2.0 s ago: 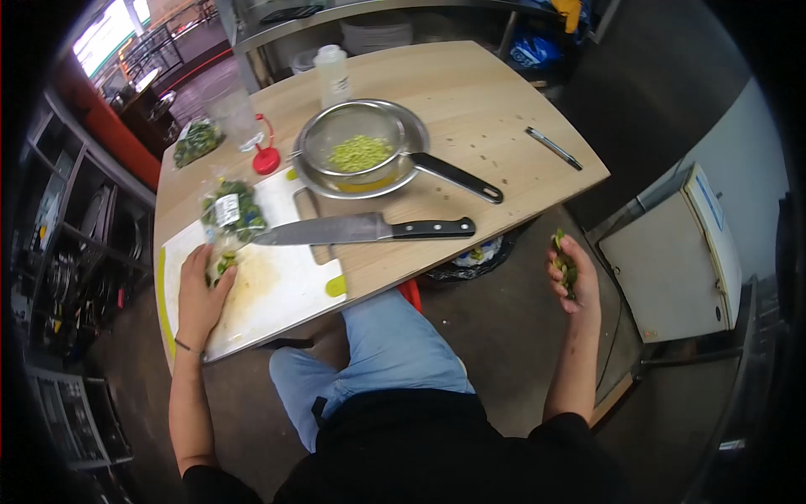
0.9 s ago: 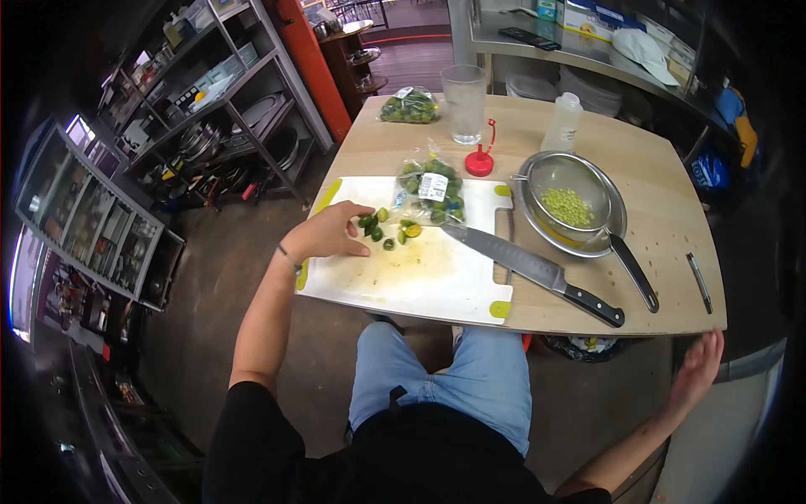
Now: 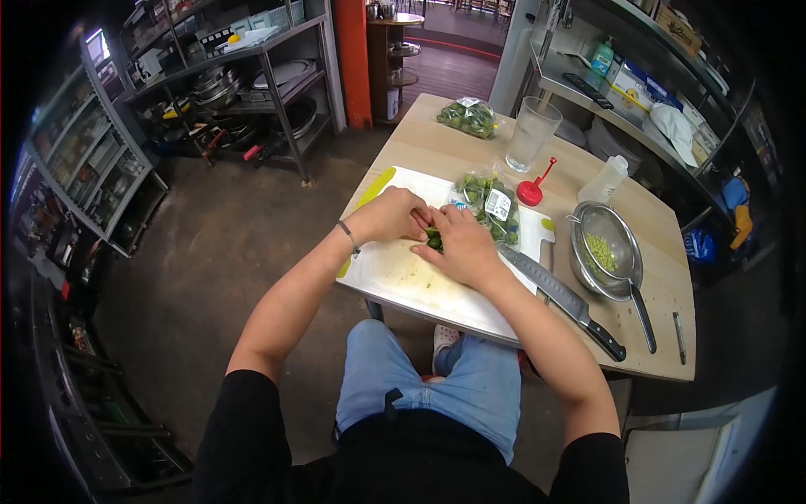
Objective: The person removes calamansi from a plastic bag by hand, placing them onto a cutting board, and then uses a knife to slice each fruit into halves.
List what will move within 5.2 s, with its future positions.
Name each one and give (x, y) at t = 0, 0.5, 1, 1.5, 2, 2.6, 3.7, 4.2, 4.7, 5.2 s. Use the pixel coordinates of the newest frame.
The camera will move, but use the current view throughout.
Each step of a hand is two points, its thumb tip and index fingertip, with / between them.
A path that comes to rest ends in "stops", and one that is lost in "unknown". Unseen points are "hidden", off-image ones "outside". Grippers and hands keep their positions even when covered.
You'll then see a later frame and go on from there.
handful of squeezed calamansi peels: (432, 237) (429, 234) (441, 231) (513, 229) (648, 394) hidden hidden hidden hidden hidden
few leftover calamansi peels: hidden hidden hidden (452, 246) (459, 244) (453, 235) (452, 241) (458, 259) (464, 275) (478, 274)
left hand: (421, 234)/(424, 218) (415, 230)/(415, 216) (422, 232)/(420, 218) (454, 254)/(445, 226) (467, 252)/(467, 241) (459, 237)/(462, 230) (436, 229)/(435, 218) (418, 230)/(418, 217) (422, 233)/(422, 220) (433, 240)/(433, 228)
right hand: (419, 247)/(434, 209) (425, 245)/(426, 229) (446, 244)/(449, 241) (517, 200)/(508, 204) (663, 373)/(655, 373) (619, 354)/(608, 351) (446, 280)/(439, 252) (443, 245)/(442, 218) (470, 281)/(463, 273) (479, 274)/(475, 272)

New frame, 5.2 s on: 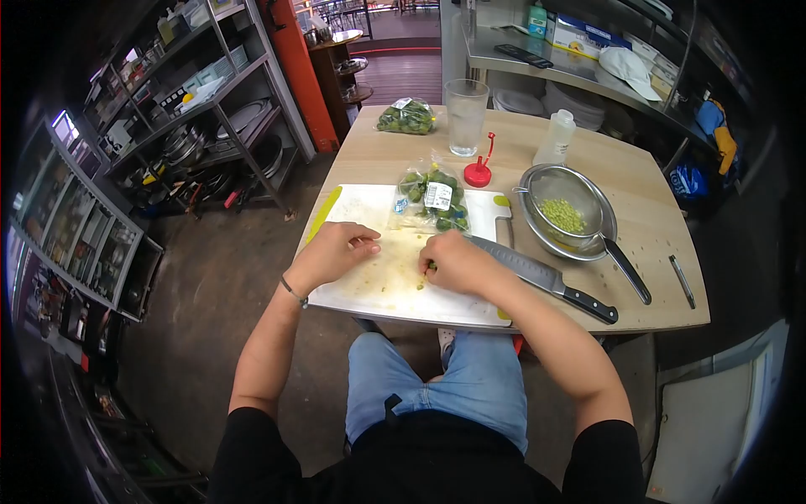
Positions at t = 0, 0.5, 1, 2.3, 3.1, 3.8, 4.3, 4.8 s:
clear plastic calamansi bag: (432, 197) (432, 197) (432, 197) (432, 197) (431, 182) (439, 179) (427, 182) (430, 186)
few leftover calamansi peels: (429, 267) (596, 260) hidden hidden hidden hidden hidden hidden
left hand: (375, 246)/(376, 234) (432, 287)/(438, 269) (440, 291)/(447, 278) (403, 228)/(401, 210) (409, 198)/(413, 191) (422, 199)/(416, 171) (412, 206)/(409, 185) (402, 213)/(407, 195)
right hand: (430, 267)/(426, 266) (587, 265)/(583, 260) (641, 326)/(645, 322) (574, 368)/(575, 367) (430, 202)/(429, 197) (444, 193)/(447, 190) (440, 198)/(440, 186) (425, 236)/(415, 216)

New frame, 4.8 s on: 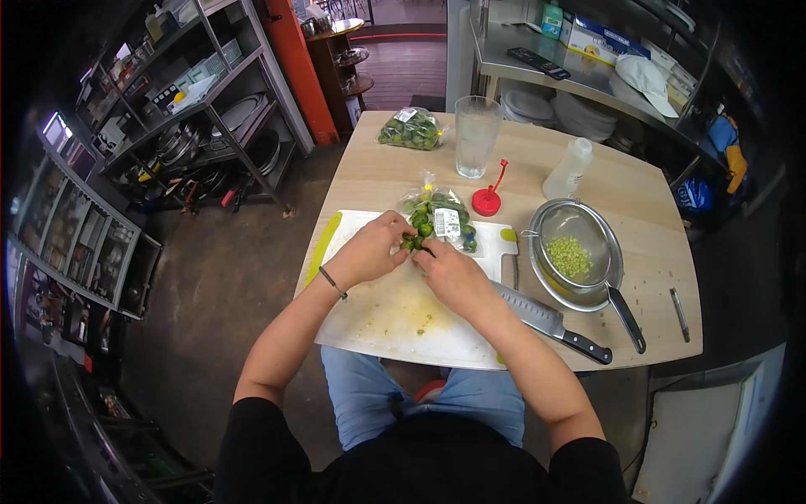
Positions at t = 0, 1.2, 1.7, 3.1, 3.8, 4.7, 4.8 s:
clear plastic calamansi bag: (436, 219) (426, 209) (422, 223) (426, 202) (429, 190) (408, 193) (395, 189)
pile of whole green calamansi: hidden (422, 237) (422, 249) (431, 258) (428, 272) stops
left hand: (405, 250)/(411, 231) (414, 169)/(423, 182) (426, 179)/(428, 197) (422, 176)/(407, 206) (415, 171)/(417, 199) (376, 169)/(397, 179) (364, 167)/(385, 177)
right hand: (429, 275)/(419, 254) (446, 219)/(459, 191) (431, 227)/(448, 196) (439, 209)/(441, 196) (433, 211)/(444, 191) (446, 239)/(445, 238) (449, 217)/(445, 208)

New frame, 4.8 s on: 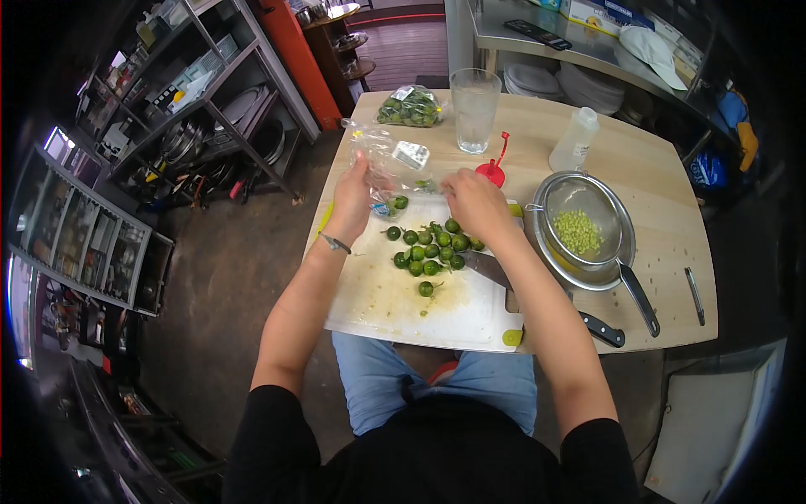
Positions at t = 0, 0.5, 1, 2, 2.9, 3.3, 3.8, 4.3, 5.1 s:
clear plastic calamansi bag: (393, 168) (361, 167) (384, 170) (420, 171) (439, 184) (416, 177) (418, 179) (403, 175) (424, 184)
whole green calamansi: (427, 185) (426, 180) (420, 220) hidden hidden hidden hidden hidden hidden
left hand: (359, 148)/(382, 156) (329, 156)/(352, 161) (349, 153)/(371, 160) (390, 152)/(415, 169) (410, 205)/(419, 180) (390, 192)/(395, 172) (401, 193)/(402, 180) (392, 182)/(398, 179) (409, 193)/(421, 184)
right hand: (450, 193)/(446, 185) (423, 185)/(425, 177) (442, 223)/(432, 211) (432, 233)/(425, 211) (432, 227)/(426, 226) (432, 343)/(444, 327) (430, 246)/(432, 234) (477, 205)/(481, 203) (432, 208)/(443, 203)

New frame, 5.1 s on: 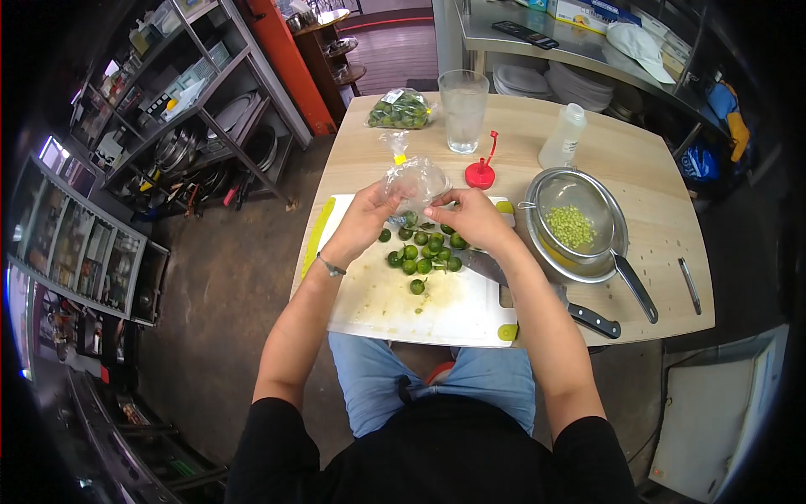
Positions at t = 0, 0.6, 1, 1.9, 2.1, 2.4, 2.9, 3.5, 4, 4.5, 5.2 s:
clear plastic calamansi bag: (416, 184) (407, 166) (406, 165) (393, 159) (432, 163) (668, 286) (623, 351) hidden hidden hidden hidden
left hand: (401, 193)/(413, 184) (393, 174)/(404, 179) (392, 176)/(397, 177) (380, 173)/(387, 173) (421, 188)/(429, 189) (408, 230)/(409, 220) (376, 255)/(374, 246) (442, 276)/(437, 265) (439, 266)/(437, 259) (421, 234)/(421, 225) (423, 232)/(417, 222)
right hand: (424, 207)/(435, 202) (423, 218)/(425, 215) (418, 220)/(419, 200) (400, 213)/(409, 198) (443, 196)/(446, 197) (677, 327)/(667, 333) (622, 352)/(619, 359) (629, 343)/(626, 342) (612, 327)/(611, 321) (448, 274)/(451, 261) (458, 274)/(462, 259)

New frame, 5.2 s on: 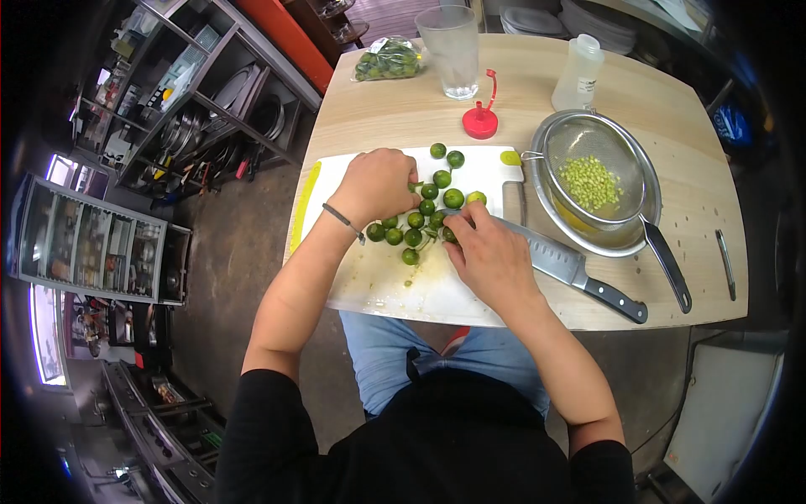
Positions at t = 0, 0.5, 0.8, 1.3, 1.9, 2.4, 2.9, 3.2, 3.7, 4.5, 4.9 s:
whole green calamansi: (413, 188) (385, 169) stops
whole green calamansi: (450, 233) (451, 230) (451, 232) (451, 235) (431, 229) (456, 235) stops
whole green calamansi: hidden hidden hidden hidden hidden hidden (382, 208) (352, 201) (468, 279) (558, 318) (611, 342)
left hand: (412, 192)/(405, 181) (385, 174)/(376, 171) (381, 203)/(377, 199) (406, 231)/(401, 223) (427, 235)/(426, 226) (382, 225)/(377, 205) (375, 207)/(375, 204) (347, 198)/(347, 196) (469, 286)/(470, 270) (619, 350)/(637, 324) (605, 350)/(614, 332)
right hand: (450, 241)/(455, 223) (453, 236)/(453, 221) (440, 238)/(439, 231) (442, 220)/(441, 213) (432, 237)/(425, 218) (546, 257)/(543, 245) (643, 342)/(642, 340) (622, 277)/(630, 269) (663, 329)/(667, 323) (638, 331)/(623, 346) (639, 341)/(633, 355)

